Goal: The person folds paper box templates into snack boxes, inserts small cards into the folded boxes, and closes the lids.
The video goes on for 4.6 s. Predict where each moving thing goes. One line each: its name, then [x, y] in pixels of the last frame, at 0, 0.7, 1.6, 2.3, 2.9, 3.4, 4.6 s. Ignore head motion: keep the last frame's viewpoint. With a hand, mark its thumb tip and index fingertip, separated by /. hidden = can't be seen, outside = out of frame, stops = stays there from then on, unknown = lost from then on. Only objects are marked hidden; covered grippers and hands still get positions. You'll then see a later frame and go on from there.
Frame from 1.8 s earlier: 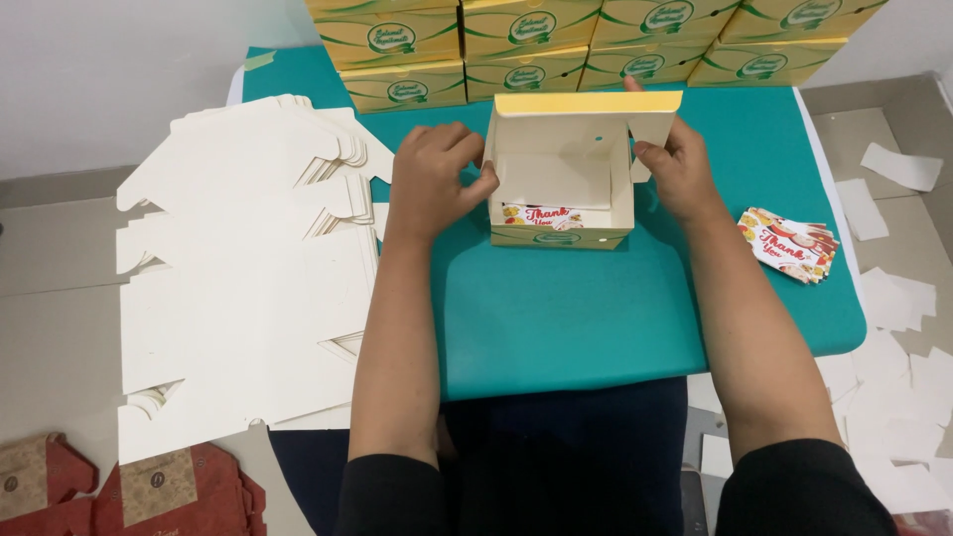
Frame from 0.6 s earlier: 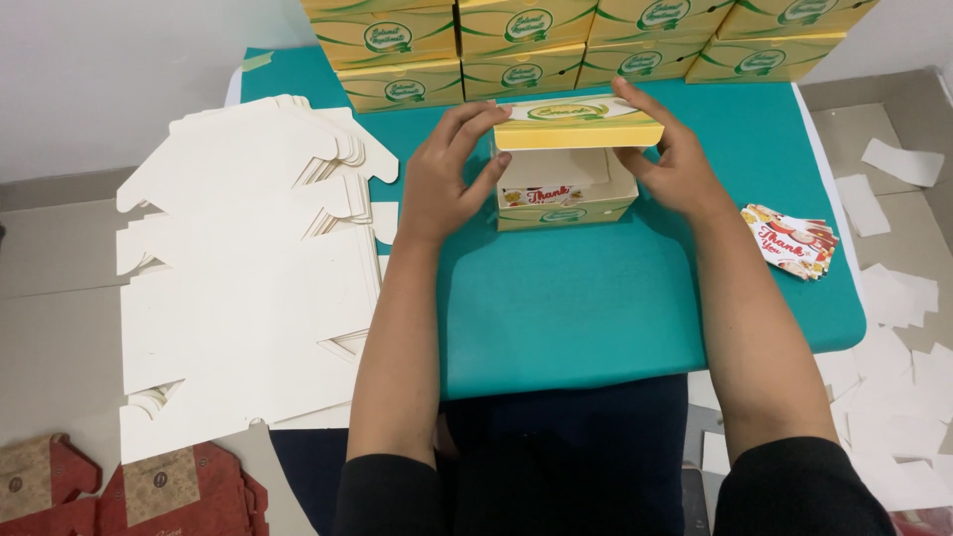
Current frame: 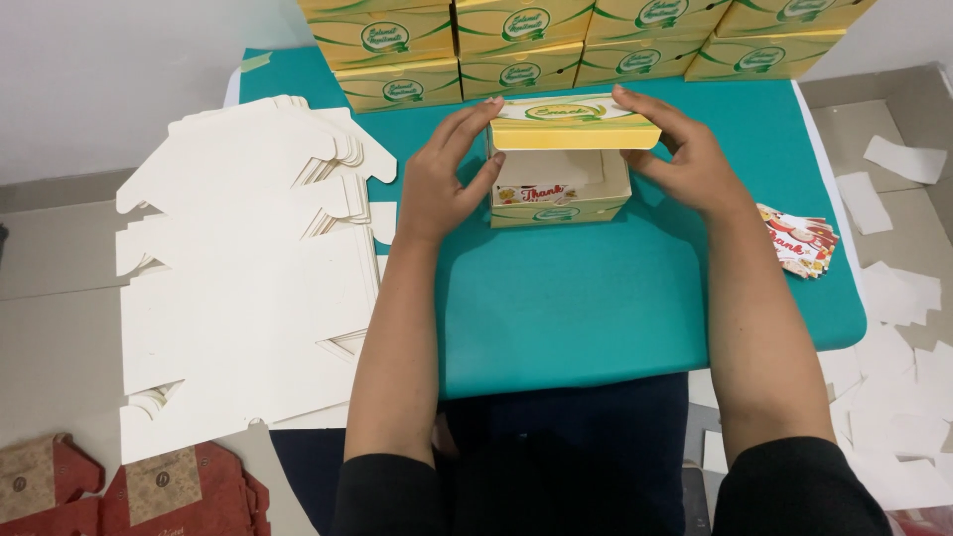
yellow and green snack box: [563, 161] [559, 153] [556, 149] [363, 18] outside outside hidden
flat paper box template: [246, 275] [246, 275] [246, 275] [246, 275] [246, 275] [247, 273] [205, 461]
left hand: [502, 156]/[498, 103] [528, 190]/[506, 123] [517, 180]/[468, 113] [338, 148]/[256, 21] outside [323, 242]/[298, 179] [245, 500]/[285, 472]
right hand: [622, 158]/[617, 96] [622, 182]/[610, 131] [617, 194]/[620, 93] [480, 105]/[454, 10] outside [364, 251]/[339, 202] [399, 377]/[358, 336]

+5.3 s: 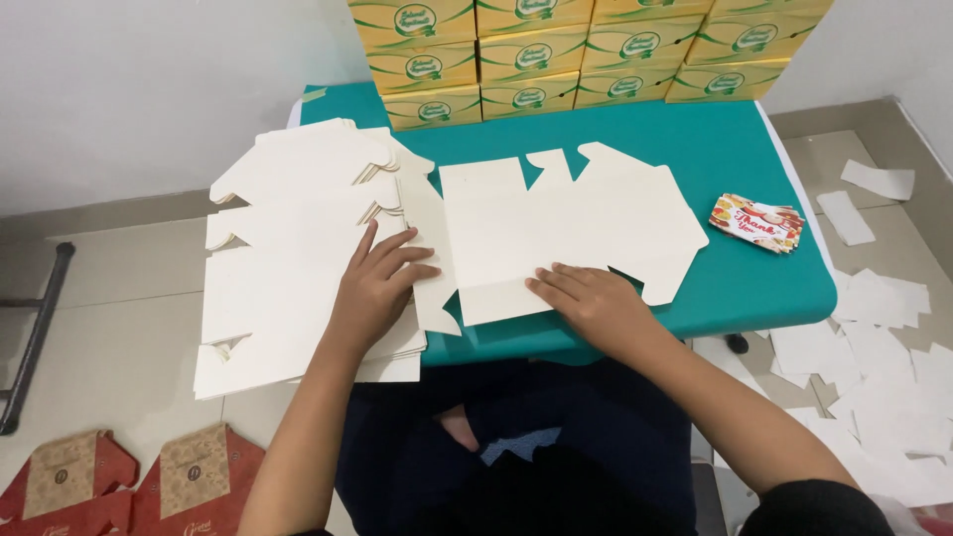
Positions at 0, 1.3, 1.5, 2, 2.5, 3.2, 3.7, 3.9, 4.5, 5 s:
flat paper box template: [543, 238] [540, 225] [537, 222] [536, 224] [537, 230] [535, 246] [526, 248] [531, 247] [535, 239] [537, 241]
left hand: [422, 273]/[433, 273] [560, 379]/[554, 313] [568, 375]/[547, 309] [567, 373]/[548, 310] [554, 385]/[537, 314] [554, 400]/[533, 336] [561, 386]/[561, 350] [571, 362]/[545, 297] [570, 356]/[545, 297] [562, 356]/[541, 298]
right hand: [554, 298]/[530, 279] [561, 326]/[559, 291] [553, 335]/[545, 299] [595, 333]/[602, 297] [568, 343]/[564, 299] [572, 359]/[552, 318] [580, 279]/[569, 258] [562, 216]/[557, 223] [612, 302]/[602, 297] [554, 310]/[551, 297]

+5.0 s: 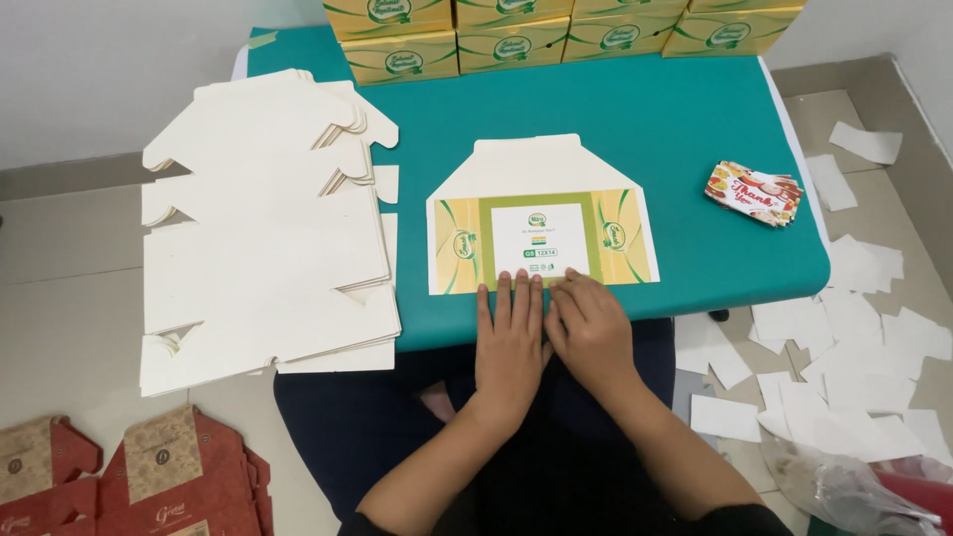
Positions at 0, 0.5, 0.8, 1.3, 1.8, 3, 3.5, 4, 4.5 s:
flat paper box template: [538, 223] [541, 216] [552, 221] [552, 218] [549, 198] [553, 198] [554, 191] [665, 101] [524, 165]
left hand: [557, 342]/[537, 282] [497, 307]/[440, 260] [506, 309]/[465, 256] [578, 329]/[545, 262] [576, 339]/[546, 264] [539, 341]/[486, 272] [528, 342]/[489, 275] [527, 338]/[491, 275] [495, 373]/[507, 347]
right hand: [552, 298]/[550, 283] [595, 287]/[636, 233] [608, 274]/[621, 255] [615, 234]/[627, 215] [557, 283]/[550, 265] [620, 274]/[611, 264] [686, 160]/[699, 143] [689, 205]/[683, 188] [503, 258]/[489, 230]

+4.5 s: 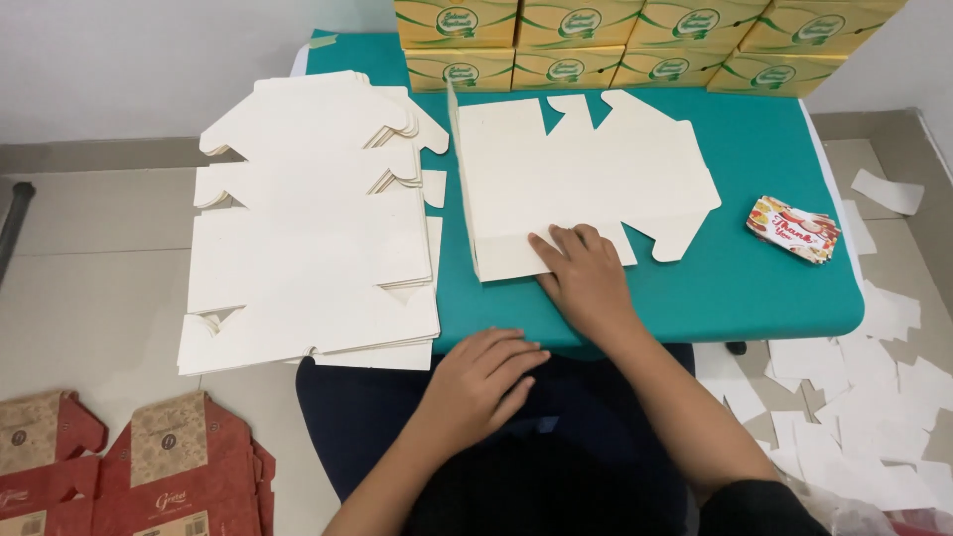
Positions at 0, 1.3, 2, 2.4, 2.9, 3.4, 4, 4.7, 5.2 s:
left hand: [534, 379]/[548, 354] [471, 202]/[452, 185] [440, 222]/[444, 210] [444, 228]/[447, 206] [440, 228]/[449, 213] [458, 227]/[449, 210] [473, 222]/[466, 210] [482, 230]/[471, 208] [483, 233]/[469, 210]
right hand: [544, 270]/[533, 241] [576, 209]/[592, 173] [482, 278]/[475, 246] [460, 269]/[456, 234] [472, 277]/[474, 234] [483, 279]/[472, 235] [511, 214]/[516, 180] [514, 244]/[514, 242] [577, 255]/[567, 243]

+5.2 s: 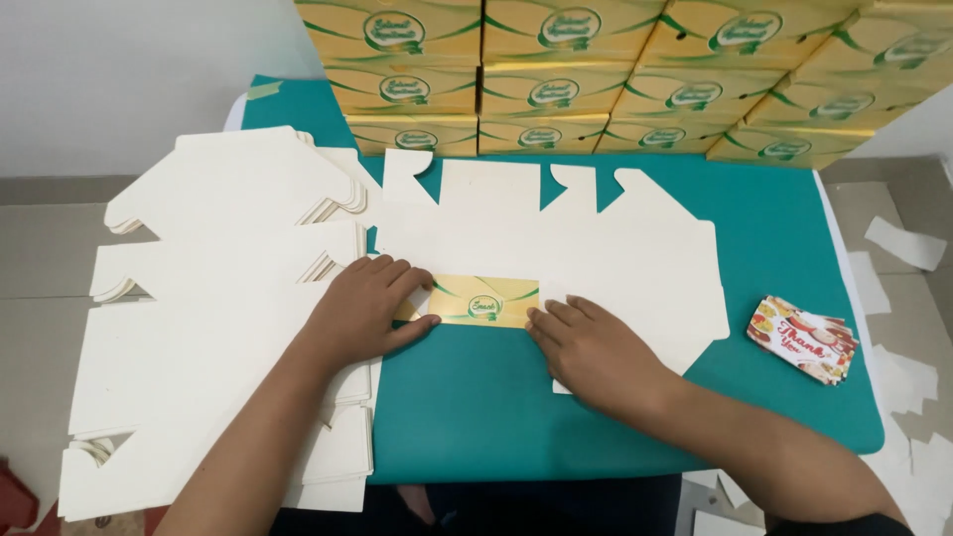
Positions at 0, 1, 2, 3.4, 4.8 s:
left hand: [438, 318]/[424, 286] [438, 316]/[416, 294] [446, 323]/[462, 305] [577, 344]/[580, 295] [608, 407]/[614, 322]
right hand: [547, 350]/[537, 329] [555, 412]/[531, 319] [543, 308]/[568, 261] [584, 318]/[590, 215] [642, 416]/[695, 368]

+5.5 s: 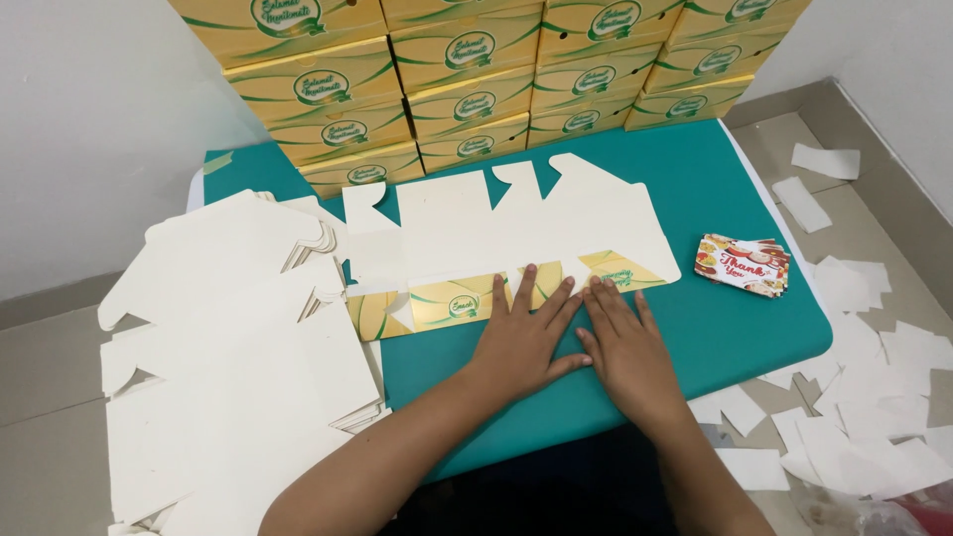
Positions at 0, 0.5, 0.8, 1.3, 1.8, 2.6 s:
left hand: [590, 360]/[578, 296] [594, 359]/[577, 296] [591, 350]/[576, 294] [592, 350]/[576, 294] [590, 349]/[575, 291] [606, 362]/[598, 299]
right hand: [577, 330]/[582, 293] [623, 309]/[630, 282] [590, 318]/[588, 290] [638, 309]/[641, 281] [633, 308]/[638, 281] [681, 321]/[683, 295]

